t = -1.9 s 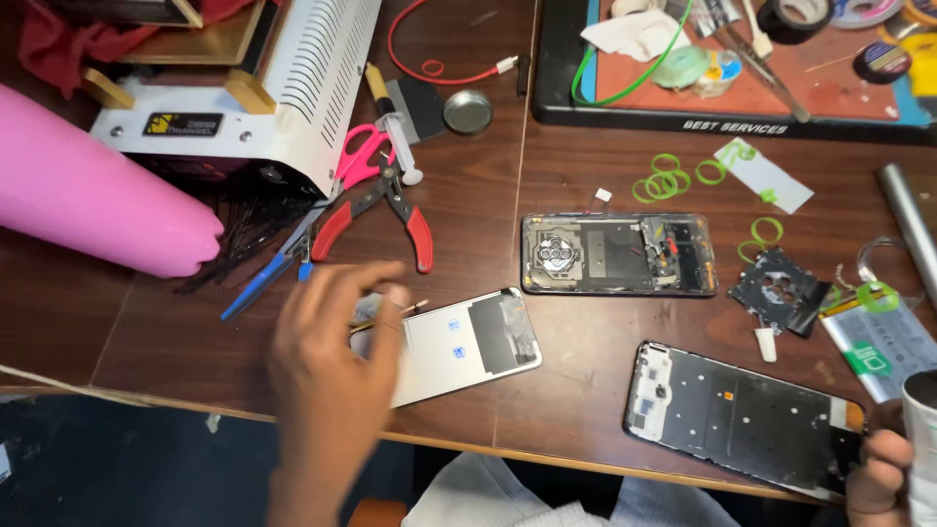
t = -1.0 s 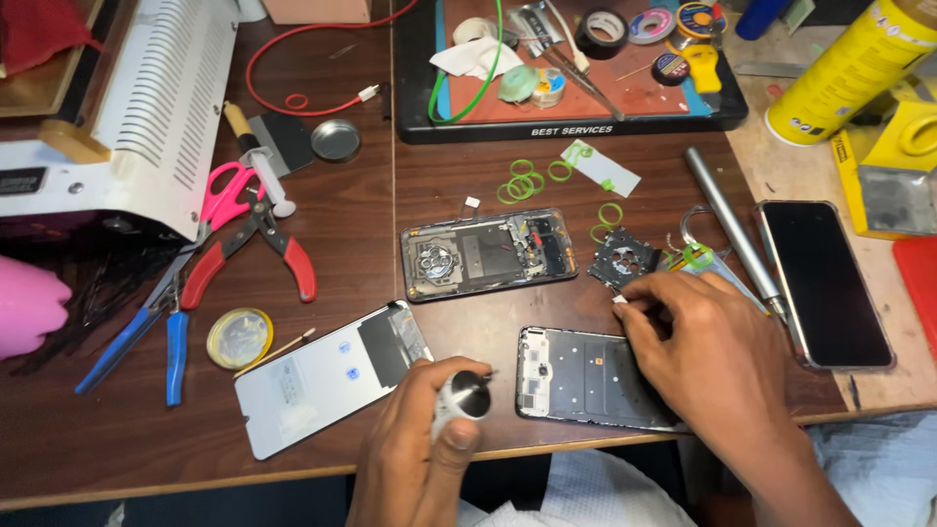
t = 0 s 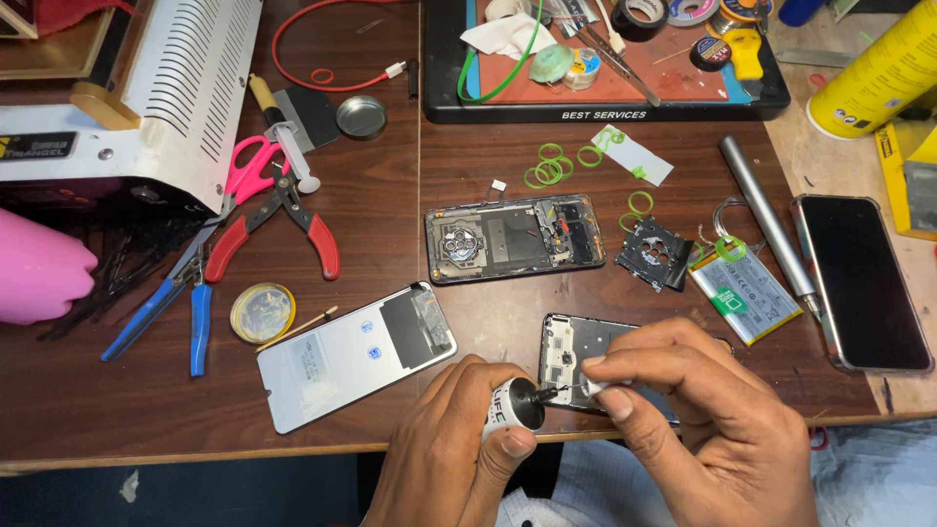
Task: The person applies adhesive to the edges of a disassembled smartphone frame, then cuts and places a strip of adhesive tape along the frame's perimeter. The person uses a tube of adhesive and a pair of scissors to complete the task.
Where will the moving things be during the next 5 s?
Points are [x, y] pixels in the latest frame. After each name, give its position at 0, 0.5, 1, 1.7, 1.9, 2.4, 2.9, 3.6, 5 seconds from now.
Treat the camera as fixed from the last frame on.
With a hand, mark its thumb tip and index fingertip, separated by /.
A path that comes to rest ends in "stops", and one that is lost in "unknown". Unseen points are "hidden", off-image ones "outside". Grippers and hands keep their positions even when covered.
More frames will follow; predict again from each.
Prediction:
white adhesive tube: [509, 410] [540, 444] [554, 475] [609, 476] [890, 273] [853, 198] stops
small white tube cap: [591, 384] [578, 442] [607, 476] [630, 474] outside [867, 248] hidden hidden [901, 232]
left hand: [520, 424]/[519, 390] [572, 485]/[532, 395] [581, 514]/[551, 434] [630, 499]/[600, 407] [613, 452]/[578, 308] [587, 437]/[594, 323] [489, 8]/outside outside outside/[634, 492]
right hand: [611, 402]/[600, 375] [598, 437]/[590, 405] [605, 489]/[624, 459] [655, 474]/[658, 478] outside/[926, 366] [869, 259]/[870, 296] [888, 190]/[915, 179] outside outside/[669, 495]

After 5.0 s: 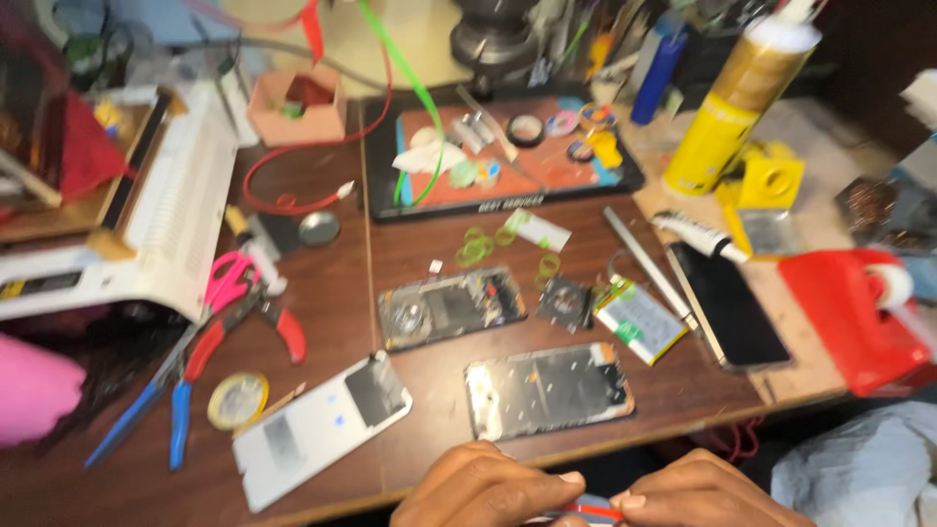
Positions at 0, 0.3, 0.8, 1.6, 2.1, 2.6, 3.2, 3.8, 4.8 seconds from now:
thin red tape roll: [590, 511] outside outside outside outside outside outside outside outside
left hand: [562, 521]/[564, 484] outside [466, 518]/[483, 508] outside/[497, 522] outside/[494, 519] outside/[514, 526] outside [517, 522]/[516, 526] outside
right hand: outside/[618, 501] outside outside outside/[578, 526] outside/[577, 523] outside/[595, 524] outside outside/[606, 492] outside/[617, 499]

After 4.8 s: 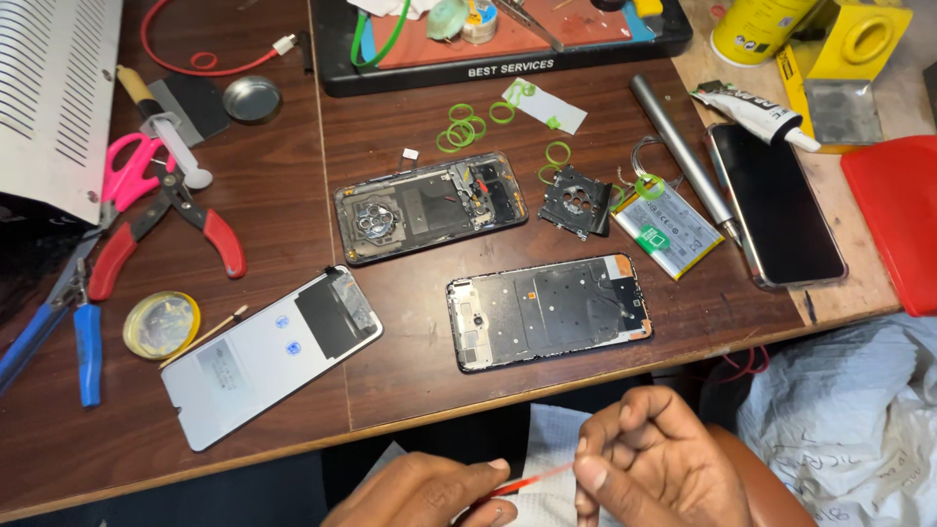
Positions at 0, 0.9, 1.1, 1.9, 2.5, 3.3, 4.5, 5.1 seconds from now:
thin red tape roll: [495, 499] [424, 433] [434, 443] [413, 439] [415, 440] [420, 427] [431, 430] [440, 430]
left hand: [501, 510]/[490, 479] [420, 389]/[437, 393] [433, 413]/[443, 405] [418, 404]/[420, 398] [412, 399]/[418, 397] [420, 389]/[432, 391] [444, 393]/[451, 401] [453, 389]/[458, 394]
right hand: [594, 468]/[619, 425] [665, 334]/[735, 304] [663, 326]/[729, 297] [637, 341]/[684, 292] [668, 364]/[656, 334] [637, 363]/[622, 332] [576, 388]/[551, 346] [567, 399]/[519, 356]

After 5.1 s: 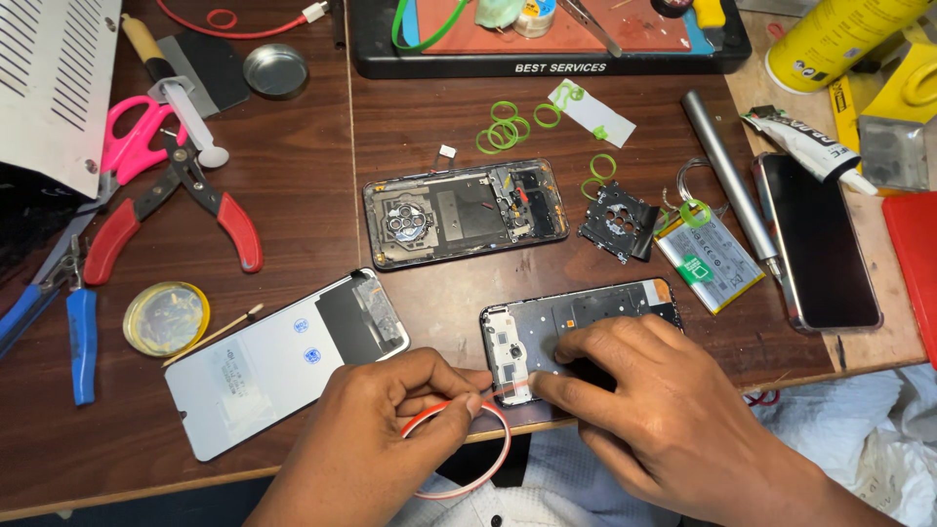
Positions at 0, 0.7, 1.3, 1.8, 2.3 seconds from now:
thin red tape roll: [454, 448] [455, 448] [446, 429] [450, 418] hidden
silver phone battery with green tab: [709, 261] [709, 261] [691, 257] [689, 272] hidden
left hand: [471, 407]/[473, 411] [471, 399]/[473, 396] [446, 388]/[451, 388] [444, 390]/[449, 387] unknown
right hand: [587, 428]/[544, 381] [567, 425]/[517, 381] [677, 258]/[679, 242] [675, 194]/[678, 173] outside

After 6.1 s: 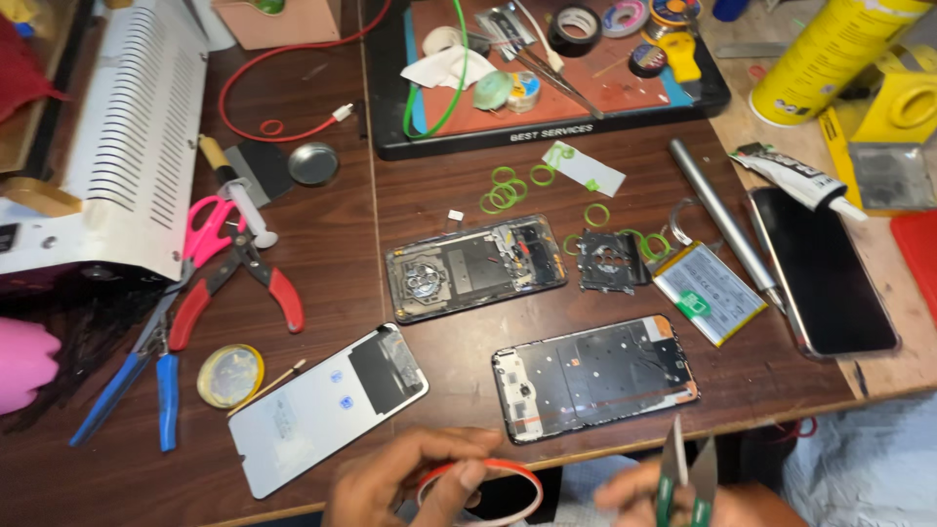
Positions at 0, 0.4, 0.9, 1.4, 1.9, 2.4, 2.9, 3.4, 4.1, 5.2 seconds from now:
thin red tape roll: [480, 495] [531, 512] [533, 506] [420, 483] [404, 435] [413, 439] [413, 441] [415, 434] [454, 446] [466, 434]
green-handled snips: [685, 483] [637, 481] [642, 469] [697, 381] [688, 312] [662, 318] [722, 323] [669, 399] [657, 398] [626, 403]
left hand: [478, 460]/[478, 448] [504, 515]/[501, 497] [513, 525]/[506, 506] [408, 466]/[421, 431] [415, 395]/[420, 380] [425, 407]/[430, 391] [423, 412]/[430, 394] [418, 390]/[427, 387] [410, 391]/[430, 402] [416, 376]/[435, 392]
right hand: [637, 512]/[625, 484] [575, 506]/[574, 490] [579, 516]/[580, 521] [655, 389]/[650, 391] [677, 333]/[699, 326] [657, 343]/[691, 335] [715, 340]/[738, 319] [682, 417]/[670, 343] [681, 419]/[654, 355] [680, 420]/[617, 355]

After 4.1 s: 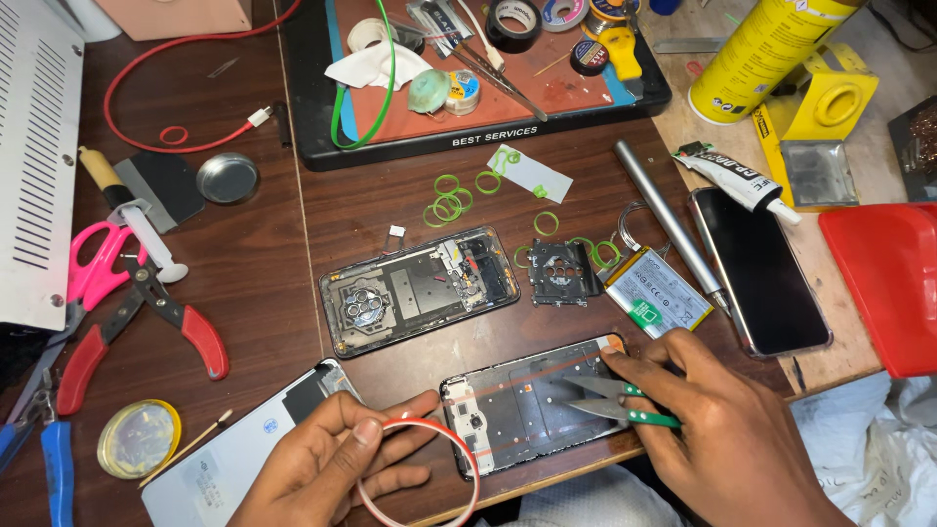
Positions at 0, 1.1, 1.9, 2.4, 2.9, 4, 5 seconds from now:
thin red tape roll: [417, 474] [428, 463] [435, 474] [441, 476] [445, 486] [428, 484] [445, 513]
green-handled snips: [618, 401] [588, 410] [509, 434] [495, 441] [630, 403] [522, 466] [513, 447]
left hand: [365, 421]/[389, 429] [370, 406]/[393, 422] [382, 411]/[405, 430] [388, 405]/[418, 429] [397, 417]/[428, 431] [392, 421]/[412, 441] [390, 441]/[414, 467]
right hand: [642, 420]/[612, 358] [641, 423]/[577, 363] [570, 435]/[497, 380] [546, 437]/[482, 387] [648, 450]/[627, 365] [543, 451]/[497, 489] [565, 467]/[516, 389]

